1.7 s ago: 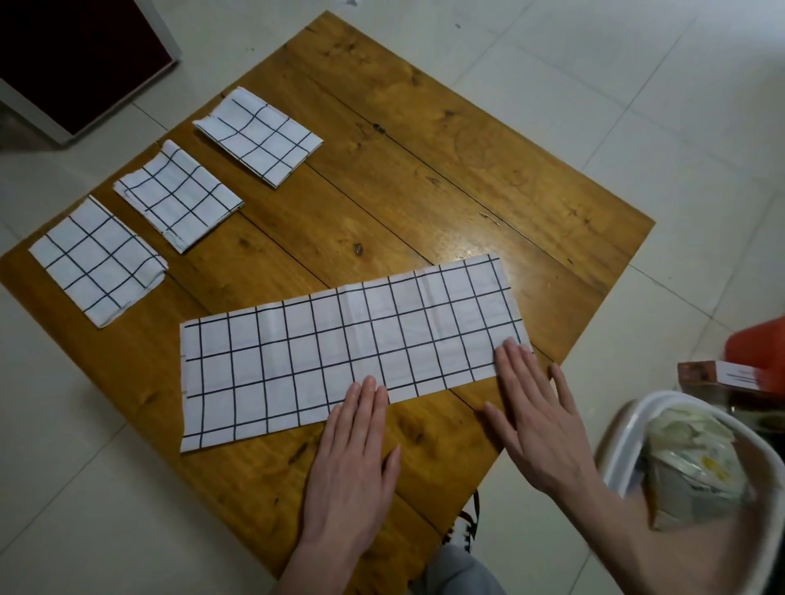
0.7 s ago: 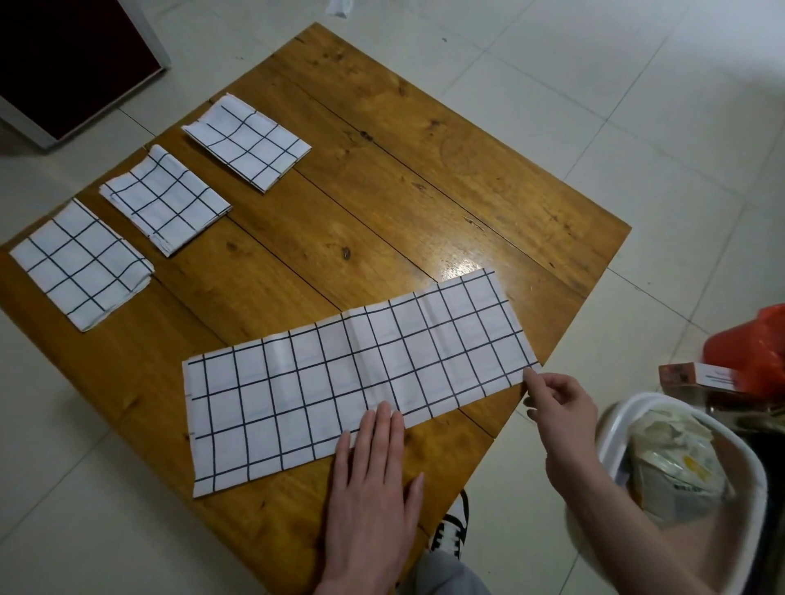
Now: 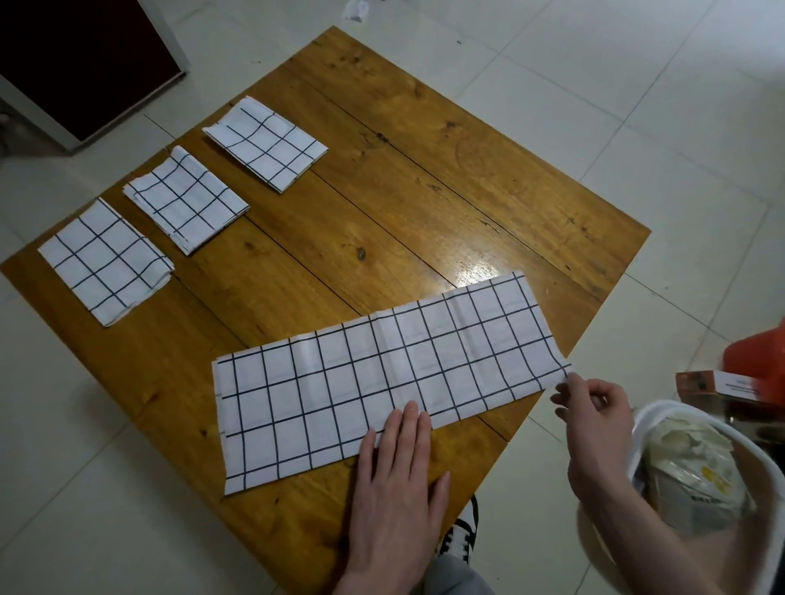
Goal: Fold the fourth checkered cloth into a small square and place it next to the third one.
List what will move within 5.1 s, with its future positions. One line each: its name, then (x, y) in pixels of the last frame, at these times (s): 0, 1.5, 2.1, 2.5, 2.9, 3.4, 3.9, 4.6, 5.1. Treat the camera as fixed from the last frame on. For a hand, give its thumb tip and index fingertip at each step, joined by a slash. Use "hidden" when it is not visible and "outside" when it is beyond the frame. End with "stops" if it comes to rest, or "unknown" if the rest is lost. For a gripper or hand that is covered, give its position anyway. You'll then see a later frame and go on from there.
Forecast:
white checkered cloth: (390, 379) (365, 379) (348, 388) (346, 387) (345, 385) (341, 380) (341, 379) (368, 346) (369, 337)
left hand: (446, 468)/(418, 416) (319, 475)/(288, 431) (289, 483)/(277, 425) (292, 494)/(284, 433) (317, 493)/(308, 440) (327, 502)/(313, 445) (331, 500)/(314, 444) (325, 432)/(308, 385) (362, 483)/(353, 423)
right hand: (574, 372)/(577, 382) (345, 429)/(344, 402) (301, 462)/(294, 440) (293, 478)/(294, 438) (334, 479)/(342, 417) (322, 510)/(327, 438) (398, 477)/(409, 409) (388, 435)/(395, 395) (367, 482)/(367, 414)

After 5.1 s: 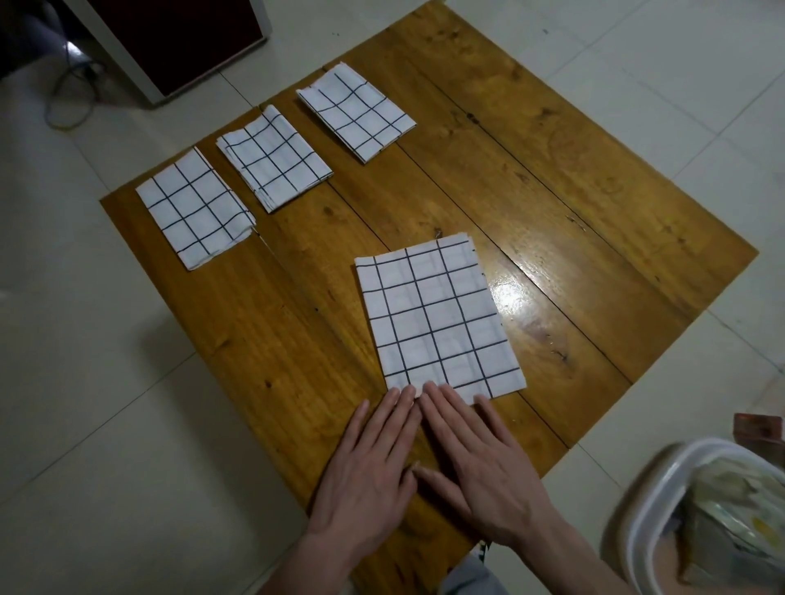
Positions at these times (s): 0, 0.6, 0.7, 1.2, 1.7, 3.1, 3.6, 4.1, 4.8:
white checkered cloth: (438, 319) (436, 320) (437, 319) (420, 332) (422, 364) (445, 350) (448, 347) (447, 336) (457, 322)
left hand: (414, 462)/(411, 401) (425, 435)/(423, 407) (411, 440)/(425, 408) (407, 461)/(426, 427) (387, 454)/(399, 434) (382, 389)/(380, 398) (387, 371)/(385, 378) (390, 353)/(385, 365) (392, 343)/(387, 340)
right hand: (421, 462)/(428, 395) (481, 440)/(488, 382) (489, 429)/(486, 382) (490, 406)/(480, 372) (492, 447)/(473, 418) (505, 383)/(498, 359) (511, 344)/(508, 337) (506, 326)/(512, 315) (449, 397)/(461, 346)

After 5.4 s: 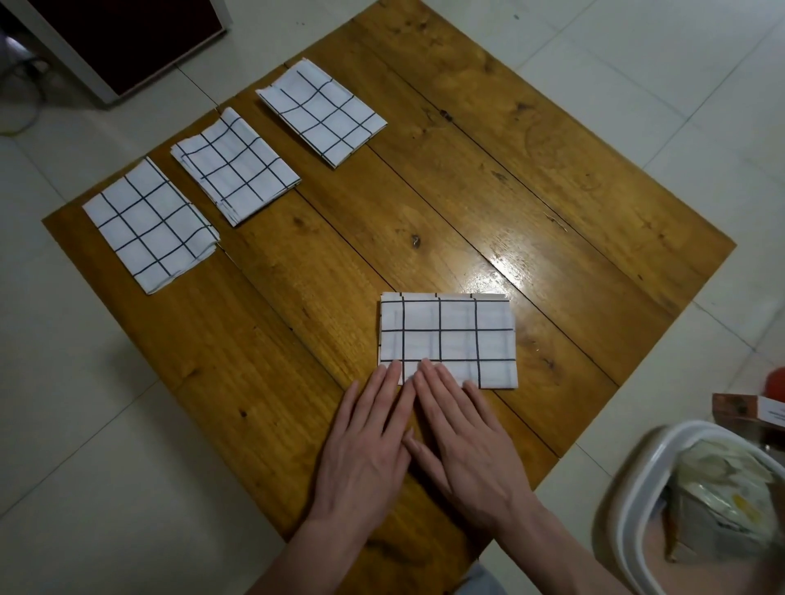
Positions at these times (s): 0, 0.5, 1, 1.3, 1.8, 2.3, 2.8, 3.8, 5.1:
white checkered cloth: (448, 340) (446, 340) (446, 369) (447, 379) (440, 389) (432, 392) (404, 405) hidden hidden
left hand: (407, 431)/(404, 378) (421, 437)/(404, 378) (415, 418)/(399, 391) (411, 398)/(399, 376) (417, 414)/(371, 389) (402, 395)/(379, 382) (349, 400)/(353, 384) unknown
right hand: (410, 434)/(421, 374) (470, 421)/(497, 363) (460, 357)/(471, 310) (459, 356)/(473, 331) (459, 381)/(472, 388) (445, 384)/(455, 370) (441, 397)/(429, 374) unknown

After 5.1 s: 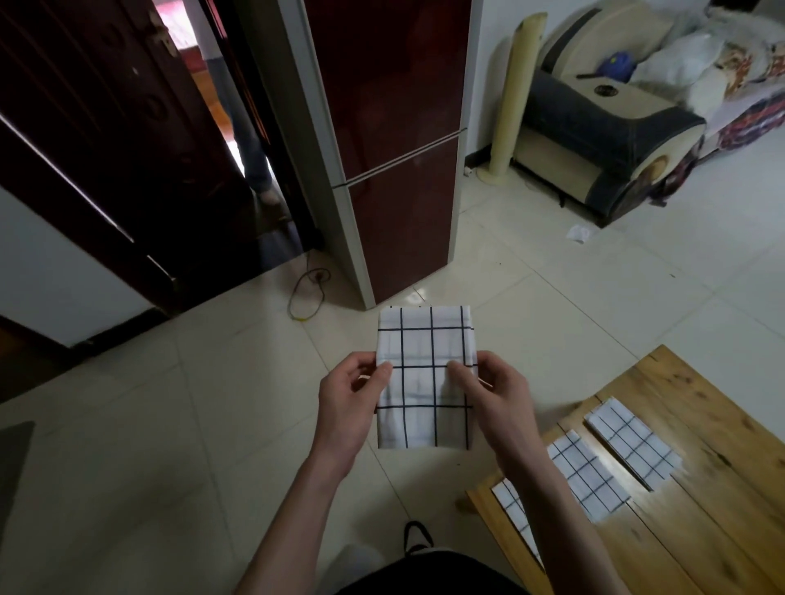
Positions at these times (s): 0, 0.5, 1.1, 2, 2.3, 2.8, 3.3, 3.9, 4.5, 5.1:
white checkered cloth: (426, 377) (422, 266) (476, 206) (617, 169) (658, 176) (715, 205) (740, 281) (716, 364) (683, 398) (682, 400)
left hand: (385, 365)/(389, 362) (394, 251)/(398, 250) (457, 191)/(459, 192) (602, 152)/(614, 145) (638, 160)/(660, 154) (708, 181)/(729, 188) (749, 257)/(768, 265) (730, 346)/(741, 351) (699, 382)/(709, 390) (667, 380)/(694, 397)
right hand: (457, 363)/(451, 361) (450, 257)/(446, 257) (503, 199)/(499, 203) (633, 180)/(631, 181) (672, 188)/(668, 187) (724, 216)/(731, 220) (736, 293)/(746, 303) (709, 376)/(719, 384) (671, 404)/(677, 424) (667, 392)/(687, 416)

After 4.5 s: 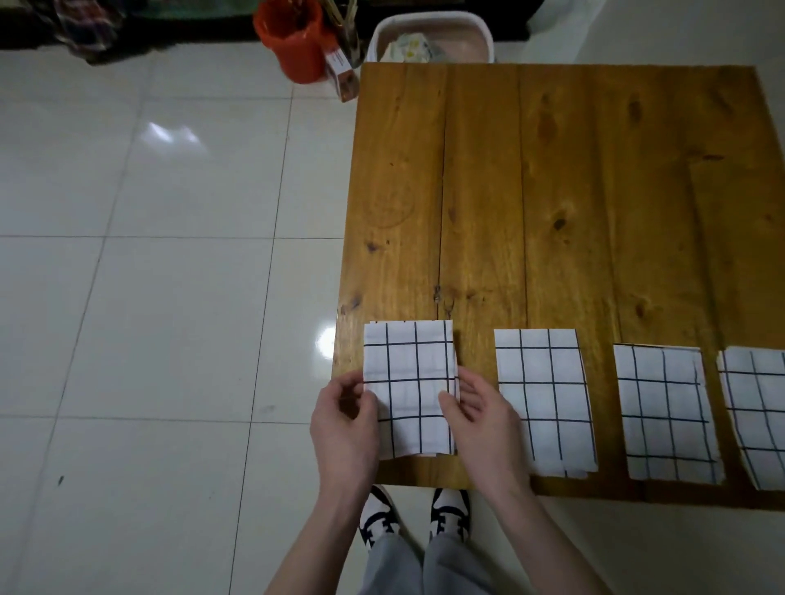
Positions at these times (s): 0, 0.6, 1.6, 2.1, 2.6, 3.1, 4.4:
white checkered cloth: (545, 399) (545, 399) (545, 399) (545, 399) (545, 399) (542, 397) (526, 392)
left hand: (364, 391)/(365, 371) (393, 424)/(390, 377) (403, 431)/(397, 381) (410, 428)/(401, 379) (484, 427)/(479, 383) (539, 428)/(523, 384) (526, 424)/(513, 381)
right hand: (444, 395)/(456, 365) (425, 414)/(433, 365) (428, 423)/(440, 376) (431, 421)/(444, 374) (506, 417)/(508, 376) (552, 417)/(554, 367) (531, 414)/(532, 365)

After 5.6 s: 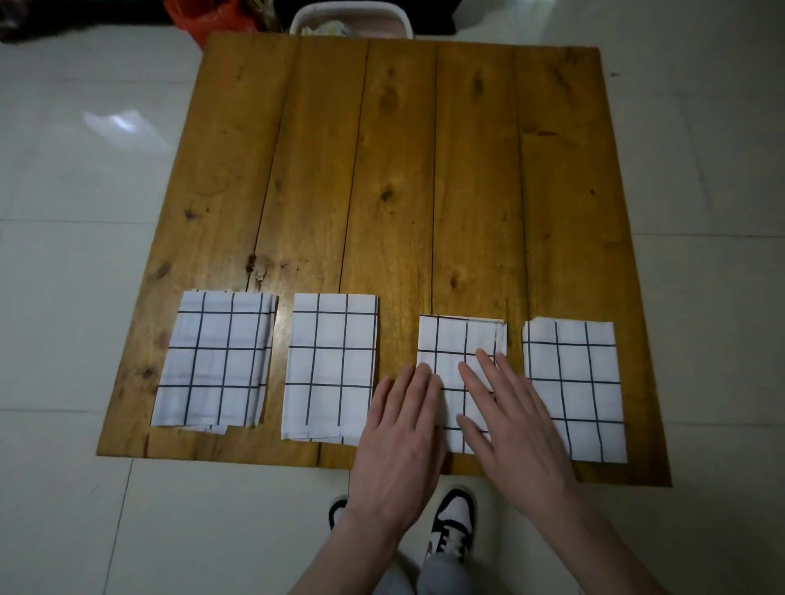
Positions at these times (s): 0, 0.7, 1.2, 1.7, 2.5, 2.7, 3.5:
white checkered cloth: (461, 383) (444, 357) (444, 366) stops
white checkered cloth: (577, 389) (577, 389) (577, 389) (577, 389) (564, 387) (560, 380) (554, 366)
left hand: (440, 427)/(430, 376) (426, 400)/(414, 351) (426, 410)/(414, 360) (426, 408)/(414, 358) (573, 437)/(561, 379) (571, 435)/(557, 376) (566, 411)/(548, 362)
right hand: (465, 413)/(470, 363) (447, 386)/(451, 337) (448, 396)/(451, 347) (448, 389)/(449, 343) (586, 429)/(582, 372) (579, 425)/(577, 367) (572, 406)/(567, 352)

